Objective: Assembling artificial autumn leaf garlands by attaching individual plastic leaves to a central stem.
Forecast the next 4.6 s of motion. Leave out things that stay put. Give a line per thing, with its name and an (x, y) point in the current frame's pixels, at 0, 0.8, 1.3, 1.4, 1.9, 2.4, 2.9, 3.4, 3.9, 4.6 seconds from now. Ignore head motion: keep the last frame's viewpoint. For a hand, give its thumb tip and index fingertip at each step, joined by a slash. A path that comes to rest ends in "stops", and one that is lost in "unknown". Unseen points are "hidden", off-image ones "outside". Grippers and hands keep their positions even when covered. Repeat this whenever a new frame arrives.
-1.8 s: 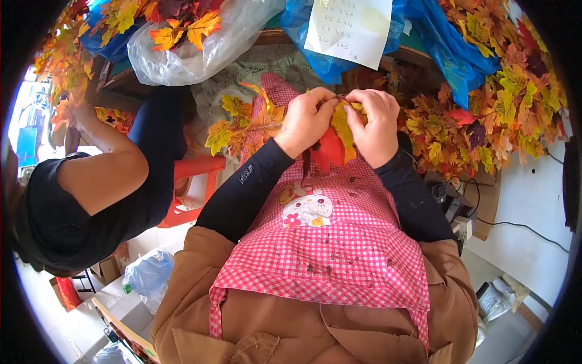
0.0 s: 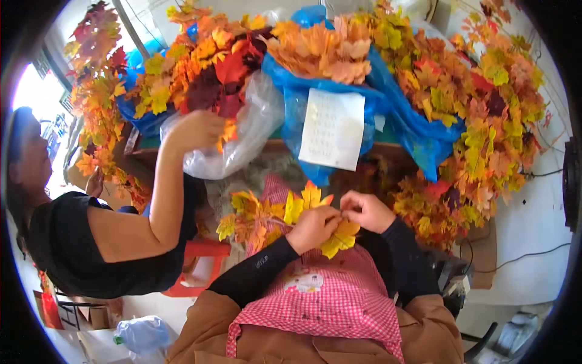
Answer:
yellow-green maple leaf: (340, 238) (335, 227) (333, 242) (331, 239) (329, 232) (328, 253) (328, 249) (330, 239) (331, 240) (325, 247)
pale peach maple leaf: hidden (342, 36) (328, 37) (331, 47) (333, 233) (338, 236) (336, 234) (340, 223) (337, 219) (339, 232)
left hand: (339, 217)/(340, 211) (330, 215)/(327, 216) (331, 225)/(329, 226) (327, 222)/(326, 224) (335, 224)/(335, 217) (329, 237)/(330, 225) (328, 217)/(328, 211) (325, 210)/(328, 206) (326, 210)/(328, 206) (327, 214)/(327, 211)
right hand: (345, 214)/(343, 207) (348, 46)/(353, 43) (340, 15)/(335, 15) (344, 26)/(334, 28) (336, 224)/(337, 218) (331, 213)/(332, 211) (339, 216)/(337, 210) (342, 203)/(342, 199) (341, 204)/(341, 200) (338, 216)/(336, 207)

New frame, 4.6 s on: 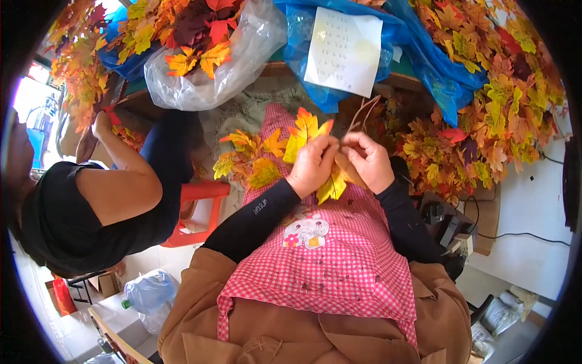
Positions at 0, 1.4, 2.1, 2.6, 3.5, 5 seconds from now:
yellow-green maple leaf: (332, 185) (330, 165) hidden hidden hidden hidden
pale peach maple leaf: (348, 167) (353, 161) (333, 178) (340, 180) (342, 175) (343, 180)
salmon-orange maple leaf: hidden hidden hidden hidden (470, 10) (471, 49)
left hand: (334, 147)/(335, 143) (349, 126)/(351, 127) (339, 148)/(337, 145) (338, 157)/(338, 155) stops
right hand: (346, 149)/(345, 140) (358, 151)/(360, 139) (446, 67)/(445, 69) (447, 54)/(447, 46) (473, 23)/(469, 20) (481, 30)/(481, 32)

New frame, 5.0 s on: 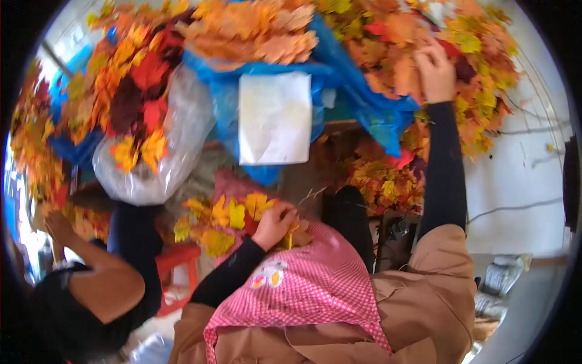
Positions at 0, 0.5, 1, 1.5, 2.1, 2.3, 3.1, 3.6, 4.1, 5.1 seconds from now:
autumn leaf garland with brown stem: (238, 220) (239, 223) (240, 226) (243, 227) (241, 229) (241, 228) (238, 230) (244, 233) (239, 230) (238, 226)
salmon-orange maple leaf: (406, 75) (323, 229) (307, 236) (310, 220) (308, 225) (310, 224) (295, 243) (305, 247) (306, 245) (309, 243)
left hand: (294, 213)/(294, 210) (296, 218)/(295, 215) (298, 216)/(297, 212) (293, 205)/(292, 200) (293, 208)/(292, 204) (295, 209)/(294, 205) (282, 220)/(283, 216) (288, 232)/(290, 226) (289, 232)/(287, 226) (289, 233)/(286, 231)
right hand: (416, 51)/(416, 52) (320, 205)/(318, 199) (307, 214)/(305, 210) (313, 197)/(312, 192) (307, 200)/(304, 197) (309, 200)/(305, 196) (296, 216)/(288, 203) (313, 209)/(307, 193) (309, 211)/(302, 196) (322, 195)/(312, 189)

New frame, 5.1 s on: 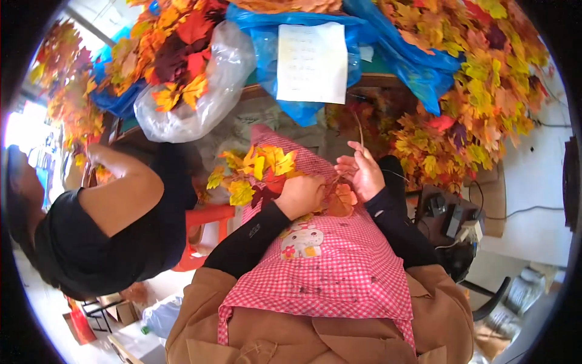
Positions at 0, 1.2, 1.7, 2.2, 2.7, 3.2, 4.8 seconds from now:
autumn leaf garland with brown stem: (269, 175) (269, 167) (253, 173) (260, 180) (261, 181) (261, 179) (269, 178)
salmon-orange maple leaf: (341, 200) (337, 177) (341, 168) (341, 174) (340, 178) hidden (346, 171)
yellow maple leaf with orange tips: (194, 90) (194, 90) (194, 90) (196, 95) (192, 86) (311, 196) hidden
left hand: (322, 187)/(318, 186) (334, 144)/(336, 143) (331, 152)/(332, 151) (330, 170)/(332, 167) (331, 174)/(333, 173) (333, 179)/(333, 168) (334, 154)/(335, 152)
right hand: (358, 149)/(349, 143) (348, 154)/(346, 145) (332, 144)/(328, 136) (182, 90)/(185, 85) (176, 64)/(180, 60) (299, 177)/(301, 172) (346, 145)/(344, 143)

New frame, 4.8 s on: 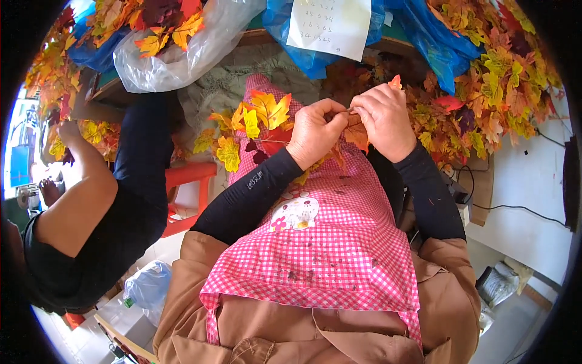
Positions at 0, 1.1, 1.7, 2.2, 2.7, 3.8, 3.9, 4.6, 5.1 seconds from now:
autumn leaf garland with brown stem: (268, 135) (267, 138) (264, 136) (259, 134) (271, 128) (259, 126) (259, 129) (272, 134) (272, 132)
salmon-orange maple leaf: (356, 136) (354, 142) (354, 139) (336, 140) (353, 96) hidden hidden hidden hidden
yellow maple leaf with orange tips: hidden hidden hidden hidden (365, 143) (350, 149) (347, 147) (339, 153) (339, 156)
left hand: (344, 116)/(344, 114) (342, 121)/(342, 118) (341, 121)/(341, 119) (332, 108)/(338, 116) (345, 104)/(351, 106) (347, 122)/(350, 116) (343, 121)/(345, 119) (337, 132)/(336, 130) (335, 140)/(335, 137)
right hand: (361, 108)/(359, 106) (357, 115)/(354, 112) (356, 116)/(355, 113) (349, 122)/(344, 111) (366, 109)/(362, 101) (361, 120)/(356, 117) (360, 122)/(356, 117) (459, 36)/(453, 36) (429, 17)/(426, 8)

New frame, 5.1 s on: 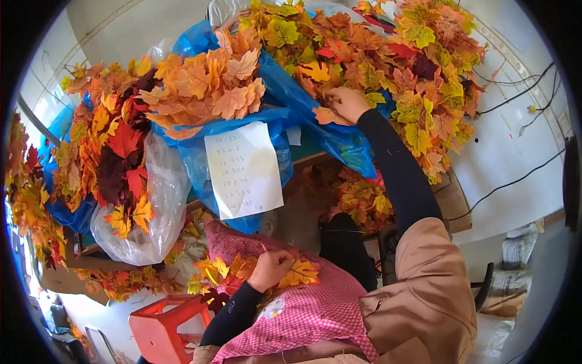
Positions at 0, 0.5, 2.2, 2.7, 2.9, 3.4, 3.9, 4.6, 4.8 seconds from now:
autumn leaf garland with brown stem: (240, 273) (240, 272) (229, 285) (227, 284) stops
salmon-orange maple leaf: hidden hidden (252, 252) (236, 241) (241, 239) (247, 237) (252, 237) (256, 242) (251, 241)
yellow maple leaf with orange tips: (300, 272) (302, 270) (296, 287) (284, 271) (286, 275) (283, 275) (281, 279) (287, 281) (286, 279)
small golden-yellow maple leaf: (367, 76) (367, 76) (286, 286) (285, 275) (284, 279) (283, 279) (288, 284) stops
left hand: (292, 261)/(292, 257) (293, 258)/(294, 256) (288, 270)/(287, 264) (270, 252)/(273, 248) (273, 252)/(274, 248) (274, 251)/(275, 247) (277, 256)/(277, 253) stops
right hand: (332, 101)/(327, 91) (372, 98)/(377, 97) (289, 249)/(288, 245) (289, 245)/(283, 240) (288, 241)/(283, 239) (286, 239)/(282, 238) (289, 244)/(282, 242) (291, 250)/(285, 247) (288, 250)/(283, 247)

